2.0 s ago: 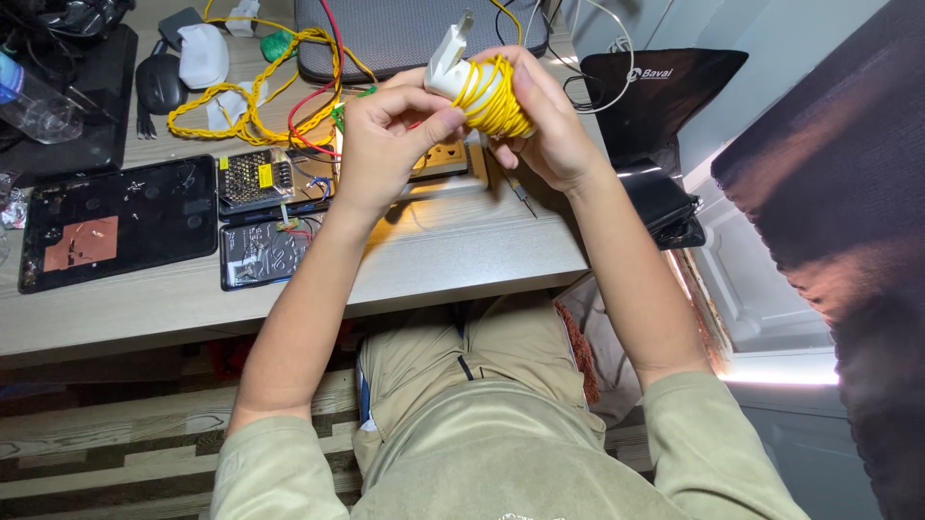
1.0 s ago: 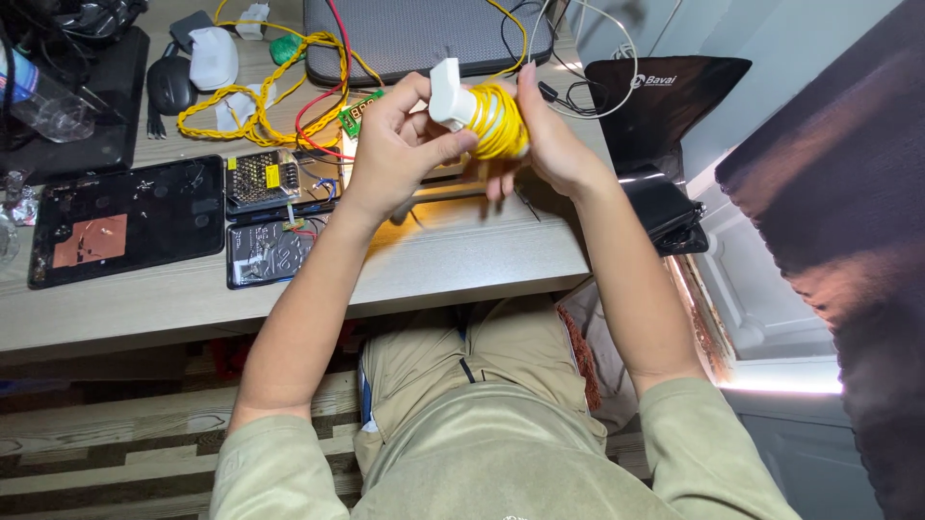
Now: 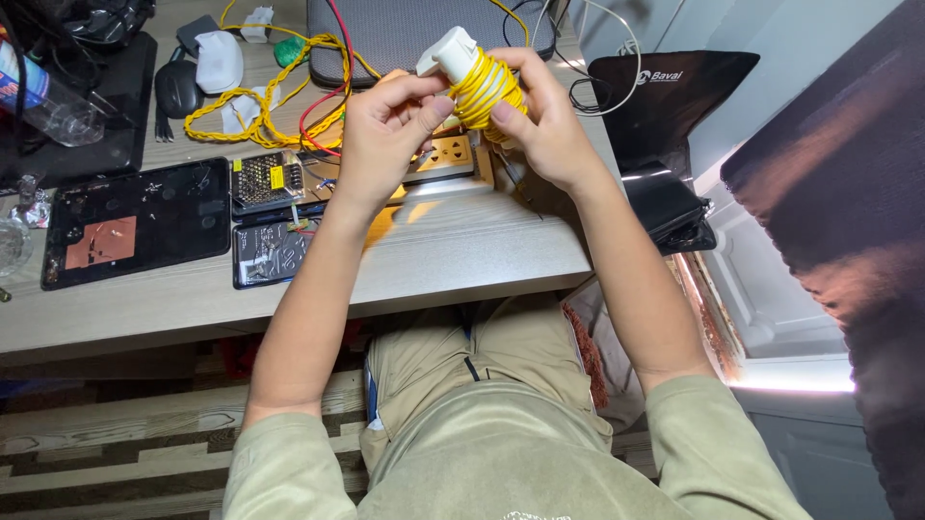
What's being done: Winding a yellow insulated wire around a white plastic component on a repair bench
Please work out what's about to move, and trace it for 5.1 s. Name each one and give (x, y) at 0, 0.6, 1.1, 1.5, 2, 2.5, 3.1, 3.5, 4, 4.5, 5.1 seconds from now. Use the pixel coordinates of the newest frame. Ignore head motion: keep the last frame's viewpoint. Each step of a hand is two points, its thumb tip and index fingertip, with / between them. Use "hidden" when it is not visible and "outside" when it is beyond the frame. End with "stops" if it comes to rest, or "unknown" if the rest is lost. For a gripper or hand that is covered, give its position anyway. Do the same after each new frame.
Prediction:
white plastic plug wound with yellow wire: (480, 87) (488, 89) (494, 95) (503, 134) (475, 107) (474, 104) (479, 114) (477, 112) (486, 112) (502, 115) (627, 65)
left hand: (450, 103)/(451, 87) (454, 101)/(456, 98) (454, 102)/(454, 102) (473, 131)/(456, 59) (460, 118)/(440, 73) (455, 115)/(437, 69) (457, 132)/(442, 91) (458, 128)/(436, 91) (470, 124)/(447, 103) (479, 129)/(459, 117) (431, 88)/(425, 70)
right hand: (493, 104)/(486, 61) (514, 92)/(487, 78) (529, 92)/(486, 86) (534, 101)/(476, 150) (517, 88)/(478, 68) (473, 143)/(477, 75) (501, 141)/(466, 83) (503, 133)/(470, 66) (480, 135)/(469, 88) (490, 122)/(482, 103) (669, 27)/(625, 38)

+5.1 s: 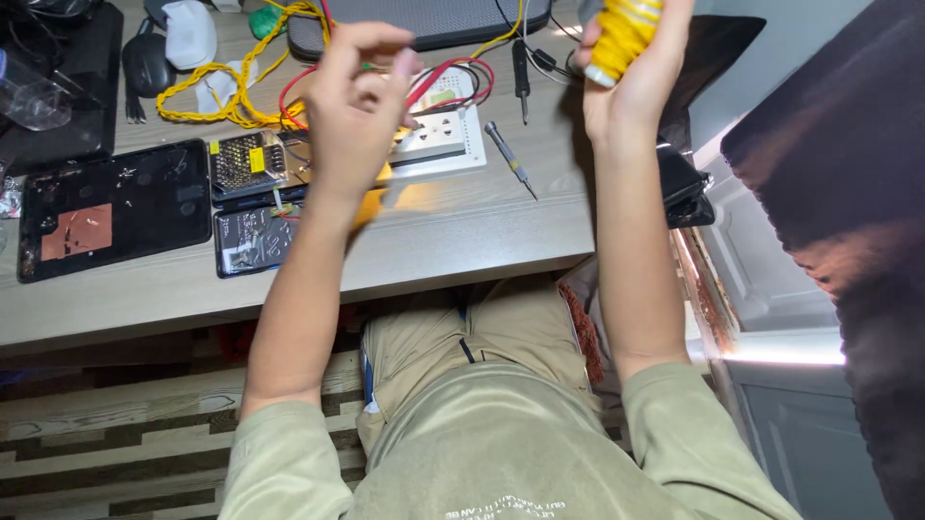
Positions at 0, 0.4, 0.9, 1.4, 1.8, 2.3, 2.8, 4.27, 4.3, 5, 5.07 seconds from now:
white plastic plug wound with yellow wire: (623, 32) (626, 22) (620, 20) (618, 24) (669, 26) (640, 26) (507, 99) (464, 83) (464, 83) (458, 110) (457, 112)
left hand: (411, 60)/(404, 40) (447, 47)/(453, 43) (487, 30)/(493, 22) outside (533, 159)/(535, 157) (539, 343)/(532, 292) (499, 388)/(537, 364) (441, 80)/(436, 65) (442, 80)/(437, 66) (448, 110)/(423, 111) (449, 110)/(418, 110)
right hand: outside/(622, 1) outside outside outside outside outside (482, 68)/(476, 84) (453, 42)/(439, 55) (453, 42)/(434, 52) (434, 86)/(422, 91) (433, 87)/(422, 92)

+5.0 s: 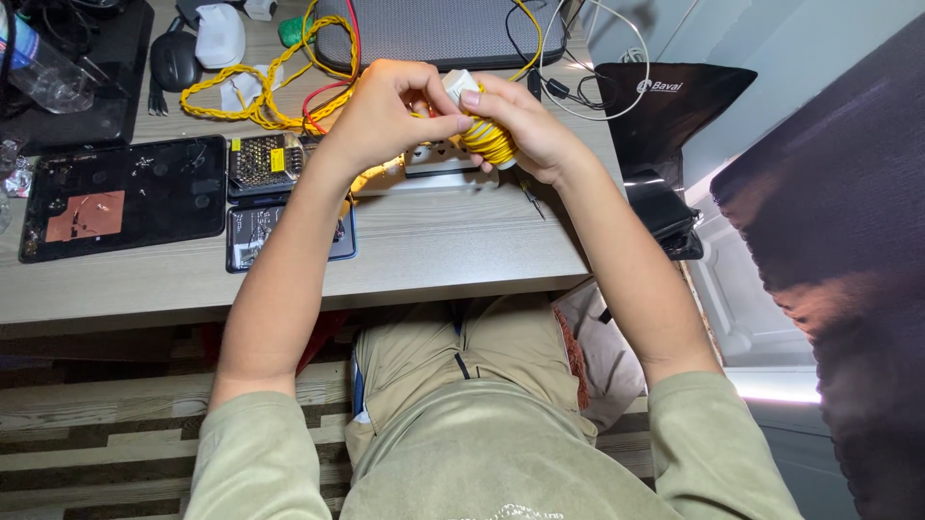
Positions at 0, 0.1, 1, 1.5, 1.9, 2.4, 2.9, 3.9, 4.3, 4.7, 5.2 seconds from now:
white plastic plug wound with yellow wire: (480, 124) (479, 126) (482, 115) (485, 109) (485, 137) (508, 79) (521, 60) (495, 115) (486, 112) stops
left hand: (470, 123)/(447, 123) (471, 123)/(443, 121) (465, 108)/(477, 58) (449, 113)/(456, 26) (455, 96)/(450, 84) (490, 90)/(483, 84) (459, 83)/(473, 69) (459, 106)/(445, 75) (462, 103)/(470, 54) (464, 104)/(481, 54) (467, 102)/(471, 61)
right hand: (461, 100)/(447, 104) (460, 101)/(447, 105) (463, 100)/(454, 97) (475, 102)/(468, 88) (475, 161)/(478, 117) (485, 103)/(517, 66) (496, 76)/(534, 45) (505, 88)/(474, 85) (500, 67)/(449, 95) (497, 55)/(454, 100) (498, 56)/(473, 75)

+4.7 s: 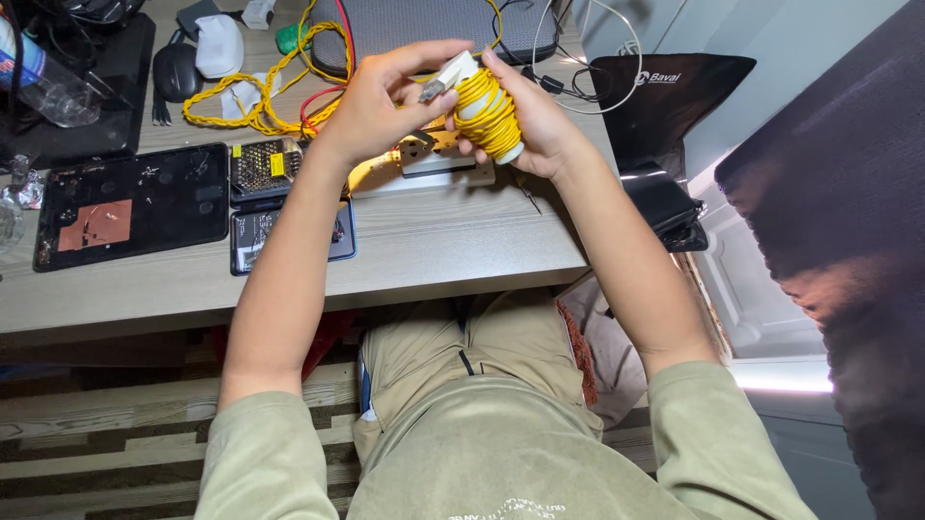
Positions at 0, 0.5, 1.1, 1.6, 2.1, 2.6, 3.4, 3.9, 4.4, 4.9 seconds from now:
white plastic plug wound with yellow wire: (484, 108) (480, 104) (467, 83) (464, 70) (479, 57) (487, 74) (490, 102) (475, 118) (466, 74) (492, 143)
left hand: (454, 101)/(468, 50) (457, 98)/(460, 58) (447, 77)/(443, 46) (444, 57)/(432, 38) (436, 61)/(440, 35) (450, 96)/(466, 57) (471, 116)/(451, 33) (467, 96)/(428, 89) (461, 76)/(412, 87) (465, 162)/(448, 163)
right hand: (485, 51)/(445, 97) (486, 52)/(463, 72) (488, 55)/(474, 25) (446, 93)/(458, 35) (484, 68)/(480, 29) (509, 56)/(479, 28) (509, 73)/(457, 83) (478, 82)/(448, 129) (465, 84)/(459, 45) (502, 117)/(452, 121)

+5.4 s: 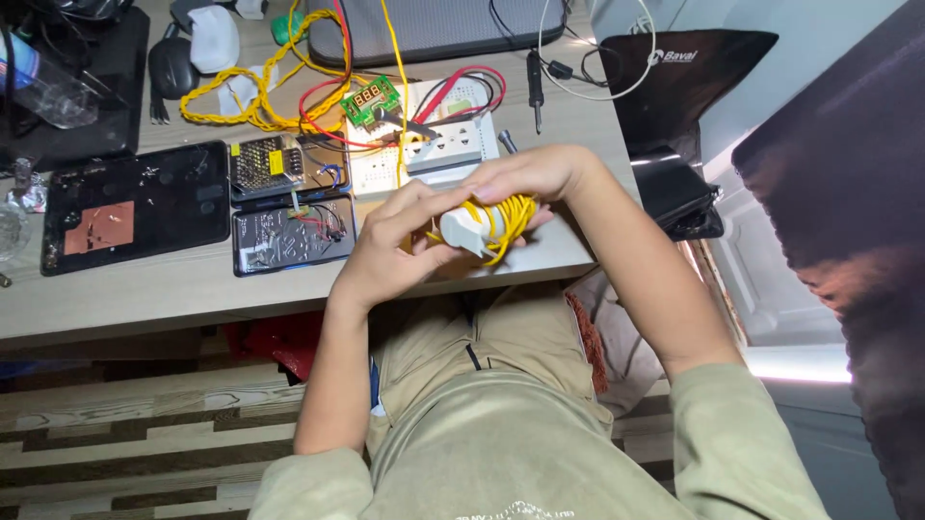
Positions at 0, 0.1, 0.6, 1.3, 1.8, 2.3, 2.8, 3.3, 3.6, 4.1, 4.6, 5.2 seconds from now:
white plastic plug wound with yellow wire: (486, 224) (495, 220) (512, 68) (480, 62) (493, 53) (494, 50) (498, 50) (493, 55) (491, 57) (486, 61) (479, 71) (476, 75)
gray metal precision screwdriver: (410, 126) (410, 126) (410, 126) (410, 126) (410, 126) (410, 119) (423, 102) (473, 203) (474, 201) (465, 213) (465, 213) (455, 211)
left hand: (466, 246)/(458, 180) (471, 240)/(475, 182) (509, 64)/(468, 81) (448, 50)/(447, 71) (355, 72)/(354, 62) (401, 126)/(410, 113) (426, 124)/(430, 109) (471, 221)/(467, 197) (471, 215)/(465, 197) (489, 166)/(476, 160) (475, 153)/(467, 111) (460, 224)/(467, 212)
right hand: (479, 198)/(452, 236) (482, 189)/(464, 232) (568, 13)/(506, 31) (465, 90)/(481, 34) (475, 83)/(493, 35) (475, 82)/(494, 30) (477, 79)/(498, 28) (472, 86)/(493, 34) (470, 87)/(490, 35) (470, 93)/(486, 38) (464, 108)/(472, 47) (465, 104)/(472, 47)

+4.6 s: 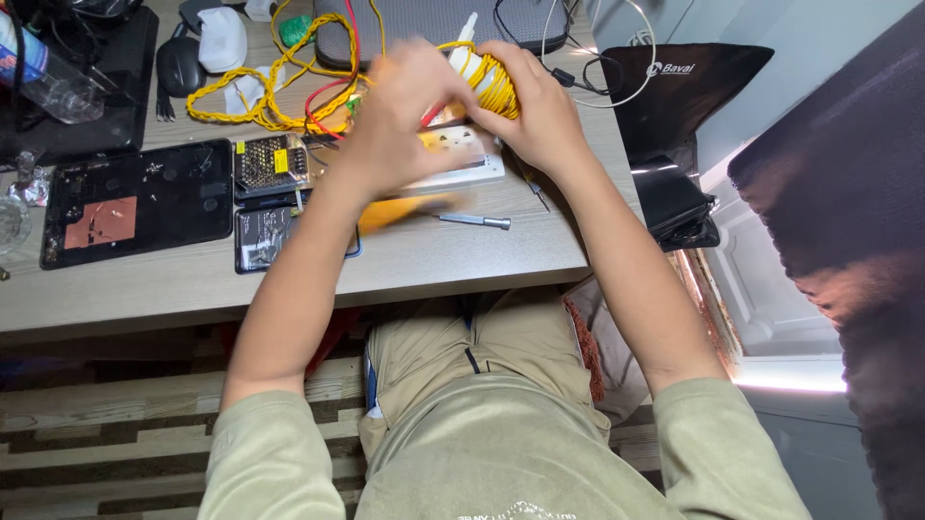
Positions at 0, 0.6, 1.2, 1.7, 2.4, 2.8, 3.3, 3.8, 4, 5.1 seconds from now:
white plastic plug wound with yellow wire: (486, 77) (483, 80) (483, 80) (484, 79) (483, 78) (484, 77) (482, 79) (485, 75) (494, 67) (496, 107)
gray metal precision screwdriver: (470, 220) (460, 213) (468, 229) (439, 219) stops
left hand: (481, 154)/(475, 113) (464, 226)/(471, 214) (464, 237)/(483, 202) (480, 220)/(485, 189) (450, 78)/(451, 78) (443, 76)/(441, 81) (443, 73)/(438, 80) (450, 77)/(440, 88) (456, 85)/(443, 93) (472, 108)/(477, 65)
right hand: (470, 112)/(480, 52) (471, 108)/(480, 53) (472, 110)/(479, 53) (473, 109)/(480, 52) (469, 106)/(479, 51) (469, 102)/(482, 50) (465, 105)/(476, 55) (472, 101)/(483, 56) (473, 94)/(491, 46) (516, 96)/(474, 121)

